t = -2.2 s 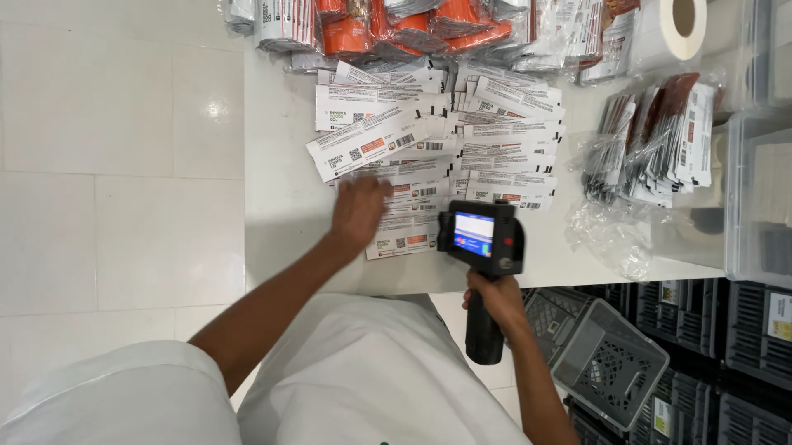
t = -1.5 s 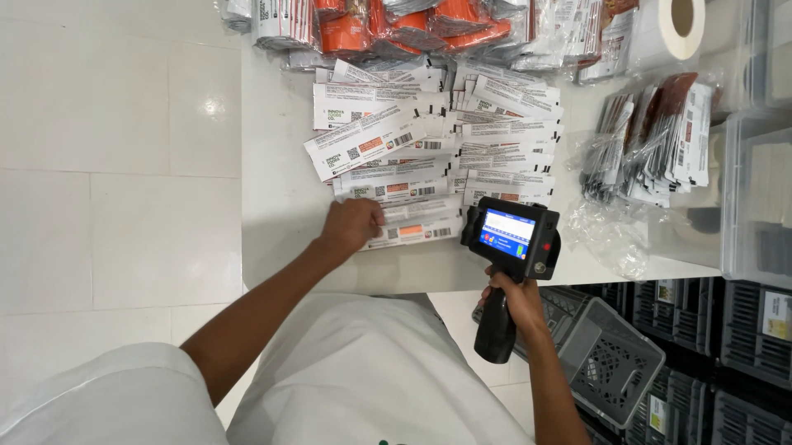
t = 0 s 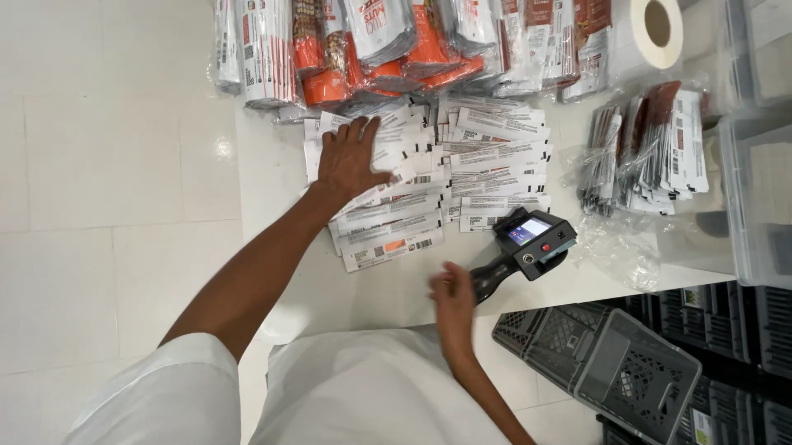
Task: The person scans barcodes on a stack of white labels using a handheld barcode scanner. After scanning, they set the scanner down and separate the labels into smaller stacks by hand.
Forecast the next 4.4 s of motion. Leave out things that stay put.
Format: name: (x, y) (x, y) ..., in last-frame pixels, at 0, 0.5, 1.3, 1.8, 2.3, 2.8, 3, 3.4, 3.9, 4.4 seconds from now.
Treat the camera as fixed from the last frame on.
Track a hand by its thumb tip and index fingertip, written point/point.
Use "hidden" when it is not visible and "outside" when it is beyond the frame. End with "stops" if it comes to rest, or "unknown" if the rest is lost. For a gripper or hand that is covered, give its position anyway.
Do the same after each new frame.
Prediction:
thick stack of white barcode labels: (389, 231) (396, 236) (413, 261) (420, 268) (398, 269) (401, 280) (400, 281) (413, 281) (420, 280) (413, 278)
loose pile of white barcode labels: hidden hidden hidden hidden hidden hidden hidden hidden (371, 286) (292, 302)
left hand: (390, 179)/(378, 121) (433, 240)/(394, 204) (410, 274)/(431, 213) (419, 275)/(426, 237) (418, 215)/(409, 228) (446, 254)/(414, 224) (430, 254)/(415, 235) (423, 250)/(384, 213) (404, 234)/(397, 237) (418, 249)/(409, 245)
right hand: (433, 278)/(445, 265) (418, 247)/(437, 242) (403, 276)/(432, 217) (424, 277)/(438, 227) (418, 241)/(427, 235) (429, 263)/(415, 259) (424, 266)/(409, 265) (433, 269)/(418, 253) (417, 252)/(414, 253) (408, 253)/(426, 250)

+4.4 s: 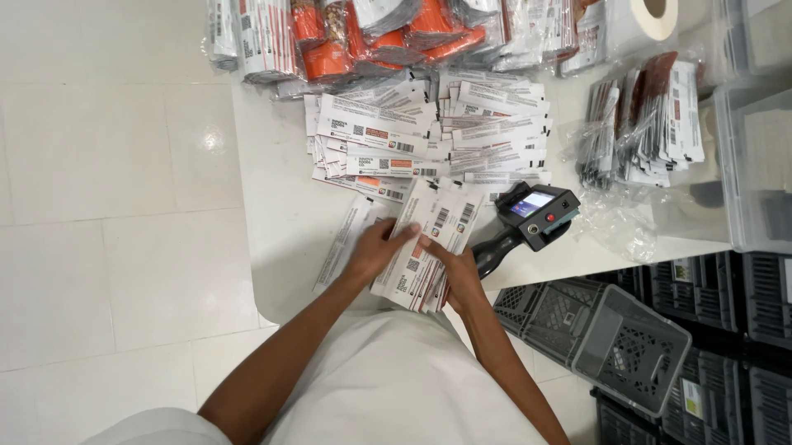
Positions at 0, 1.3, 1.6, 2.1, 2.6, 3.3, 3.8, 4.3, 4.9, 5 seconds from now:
thick stack of white barcode labels: (428, 246) (323, 180) (387, 214) (424, 255) (415, 254) (422, 256) stops
small bunch of white barcode labels: hidden (415, 150) (393, 152) stops
loose pile of white barcode labels: (345, 245) (345, 245) (345, 245) (345, 245) (345, 245) (345, 245) (345, 245) (371, 246) (342, 247) (342, 247)
left hand: (423, 227)/(412, 225) (320, 173)/(322, 171) (391, 189)/(389, 188) (400, 229)/(394, 225) (380, 228)/(378, 229) (402, 240)/(391, 239) (402, 240)/(387, 230) (362, 229)/(358, 229) (400, 242)/(395, 241) (391, 235)/(388, 237)
right hand: (414, 230)/(430, 228) (424, 144)/(429, 150) (393, 206)/(382, 209) (431, 255)/(415, 239) (408, 239)/(413, 238) (414, 240)/(426, 240) (420, 241)/(429, 241) (423, 242)/(427, 246) stops

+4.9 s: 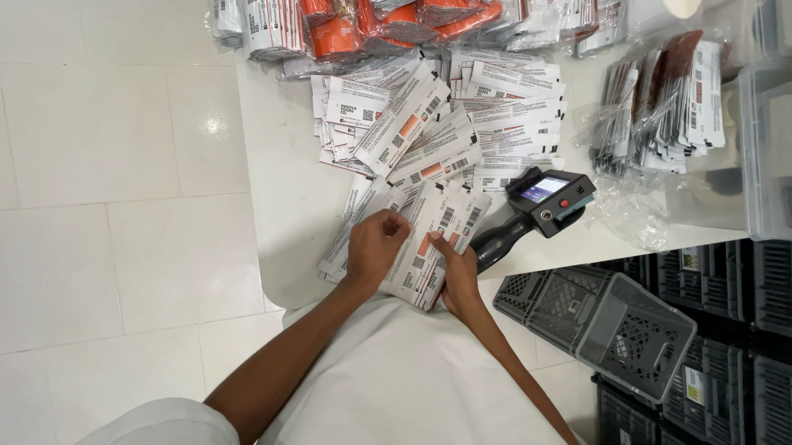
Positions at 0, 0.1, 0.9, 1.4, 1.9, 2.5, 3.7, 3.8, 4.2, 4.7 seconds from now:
thick stack of white barcode labels: (433, 246) (434, 246) (433, 246) (433, 245) (448, 237) (392, 193) (430, 252) (430, 252) (436, 251) (437, 251)
loose pile of white barcode labels: (351, 230) (351, 230) (351, 230) (374, 223) (343, 234) (343, 234) (343, 234) (343, 234) (343, 234) (363, 224)
left hand: (411, 226)/(405, 225) (401, 218)/(399, 221) (415, 229)/(408, 223) (364, 203)/(356, 190) (432, 225)/(431, 206) (365, 163)/(374, 160) (430, 227)/(405, 194) (424, 223)/(413, 207) (415, 230)/(410, 228) (398, 225)/(352, 183)
right hand: (428, 224)/(433, 231) (432, 224)/(436, 230) (427, 225)/(432, 233) (435, 227)/(438, 231) (441, 242)/(453, 225) (524, 220)/(514, 219) (423, 258)/(413, 239) (422, 250)/(417, 238) (412, 237)/(415, 231) (425, 246)/(421, 229)

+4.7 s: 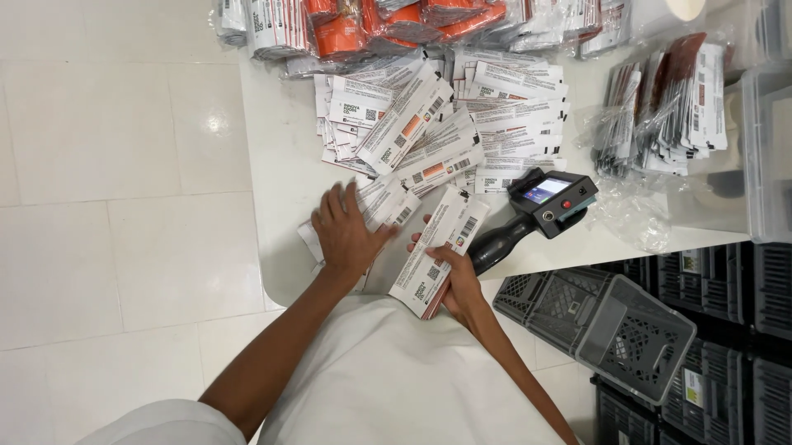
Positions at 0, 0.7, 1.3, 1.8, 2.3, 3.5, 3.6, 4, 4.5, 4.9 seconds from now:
loose pile of white barcode labels: (365, 225) (369, 229) (384, 233) (371, 226) (382, 228) (368, 226) (368, 226) (389, 235) (371, 225) (381, 233)
left hand: (399, 225)/(353, 183) (410, 234)/(408, 228) (377, 219)/(374, 202) (410, 238)/(407, 233) (389, 221)/(381, 206) (419, 234)/(417, 224) (420, 234)/(419, 225) (375, 219)/(372, 220) (415, 233)/(409, 237) (371, 222)/(367, 213)
right hand: (426, 246)/(422, 229) (411, 248)/(416, 237) (410, 248)/(413, 233) (412, 242)/(413, 231) (409, 242)/(413, 235) (413, 236)/(416, 235) (415, 236)/(417, 235) (414, 238)/(421, 237) (404, 236)/(414, 237) (407, 238)/(410, 238)

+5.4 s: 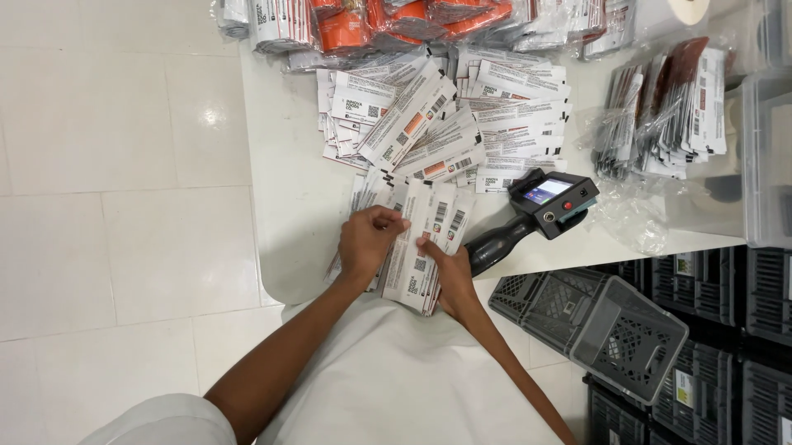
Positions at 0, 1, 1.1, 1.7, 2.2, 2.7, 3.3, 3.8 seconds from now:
left hand: (405, 223)/(400, 220) (403, 211)/(406, 214) (402, 211)/(406, 214) (399, 214)/(397, 219) (364, 215)/(356, 210) (372, 222)/(357, 211) (389, 215)/(392, 218) (397, 226)/(394, 226)
right hand: (413, 236)/(420, 236) (413, 230)/(421, 229) (412, 230)/(420, 229) (418, 226)/(422, 230) (435, 225)/(443, 231) (434, 227)/(443, 230) (432, 225)/(441, 228) (428, 225)/(437, 228)

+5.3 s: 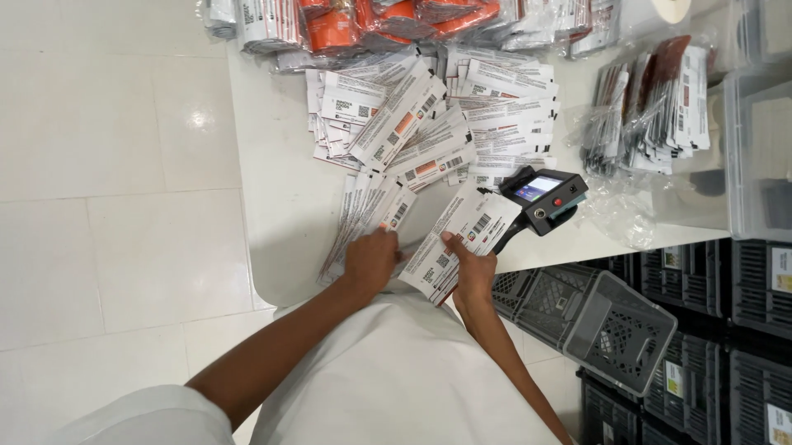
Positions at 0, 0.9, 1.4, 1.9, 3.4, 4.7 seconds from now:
thick stack of white barcode labels: (459, 242) (432, 249) (435, 248) (429, 244) stops
left hand: (399, 258)/(389, 251) (371, 220)/(357, 210) (373, 218)/(362, 207) (396, 218)/(397, 219) (387, 222)/(380, 205) (395, 226)/(395, 211)
right hand: (438, 229)/(453, 230) (413, 229)/(426, 233) (415, 231)/(428, 235) (429, 217)/(429, 229) stops

